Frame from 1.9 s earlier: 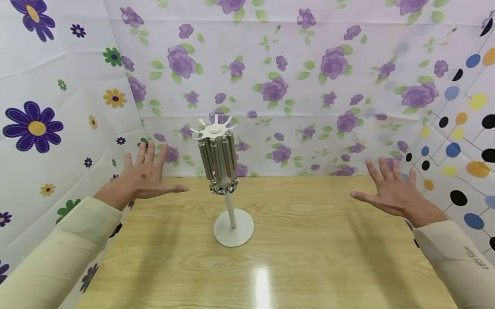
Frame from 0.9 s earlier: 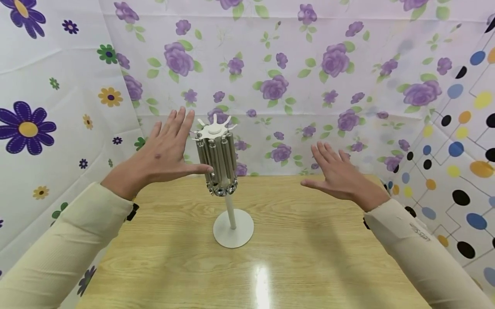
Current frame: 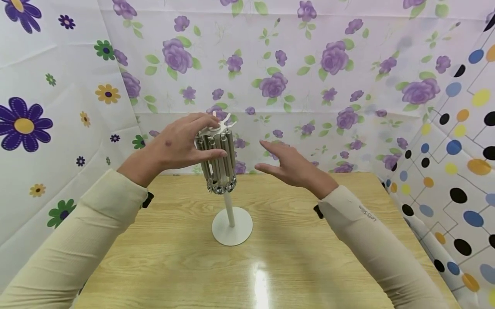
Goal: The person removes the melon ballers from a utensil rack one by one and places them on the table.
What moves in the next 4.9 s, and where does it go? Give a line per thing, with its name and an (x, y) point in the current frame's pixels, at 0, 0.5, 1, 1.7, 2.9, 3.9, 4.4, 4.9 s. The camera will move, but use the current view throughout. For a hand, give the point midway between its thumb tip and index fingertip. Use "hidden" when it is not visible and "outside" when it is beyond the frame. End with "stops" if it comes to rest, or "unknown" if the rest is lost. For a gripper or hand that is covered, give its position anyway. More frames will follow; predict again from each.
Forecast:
steel melon baller: hidden (232, 157) (236, 155) (267, 161) (278, 202) (272, 222) stops
right hand: (255, 153) (228, 148) (232, 148) (262, 157) (274, 192) (267, 213) (266, 215) (262, 190)

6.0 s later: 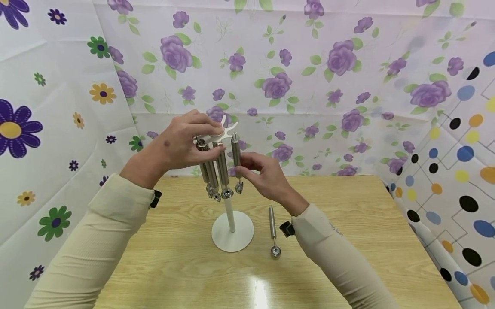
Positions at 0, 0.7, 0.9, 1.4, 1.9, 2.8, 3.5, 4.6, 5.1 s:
steel melon baller: (237, 163) (255, 161) (258, 162) (268, 168) (287, 177) (304, 198) (302, 207) (295, 225) (294, 228)
left hand: (221, 143) (222, 143) (222, 144) (222, 143) (217, 142) stops
right hand: (233, 164) (249, 162) (253, 163) (263, 168) (280, 176) (296, 194) (294, 202) (289, 218) (288, 221)

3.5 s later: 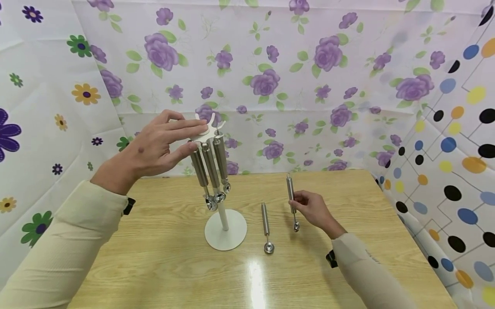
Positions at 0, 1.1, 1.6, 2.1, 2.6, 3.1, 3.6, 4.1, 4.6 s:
steel melon baller: (292, 203) (286, 221) (285, 225) stops
right hand: (286, 199) (281, 214) (280, 217) (279, 218) (284, 203) (275, 178) (257, 166) (233, 158) (220, 153)

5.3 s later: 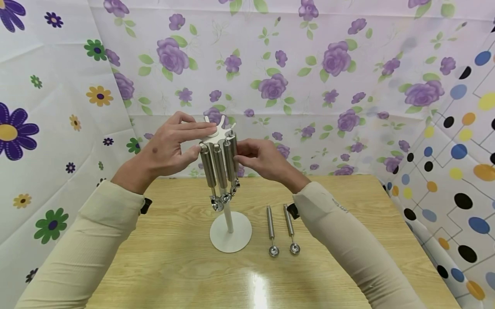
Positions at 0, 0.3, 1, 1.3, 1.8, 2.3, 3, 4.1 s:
steel melon baller: (234, 159) (239, 154) (262, 169) (274, 178) (288, 188) (297, 198) (306, 209) (308, 223)
right hand: (231, 154) (235, 150) (258, 168) (271, 176) (284, 186) (292, 194) (301, 203) (304, 213)

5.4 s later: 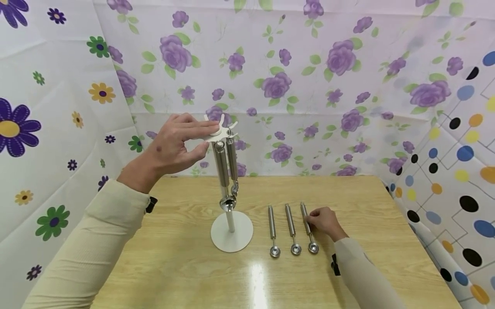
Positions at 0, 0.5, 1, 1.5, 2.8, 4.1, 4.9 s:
steel melon baller: hidden hidden hidden hidden hidden (249, 153) (298, 174)
right hand: (303, 216) (304, 198) (295, 185) (277, 173) (232, 156) (246, 155) (293, 174)

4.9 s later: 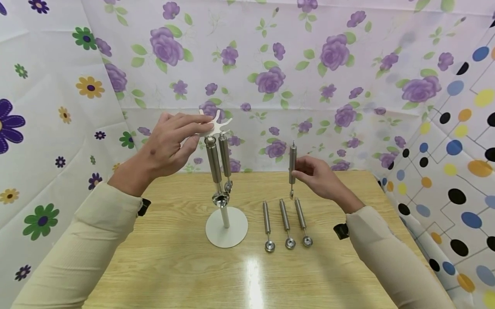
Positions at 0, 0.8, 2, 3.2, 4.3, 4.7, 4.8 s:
steel melon baller: (292, 170) (313, 179) (320, 199) (320, 211) (316, 222) stops
right hand: (287, 170) (308, 178) (313, 195) (314, 205) (310, 216) stops

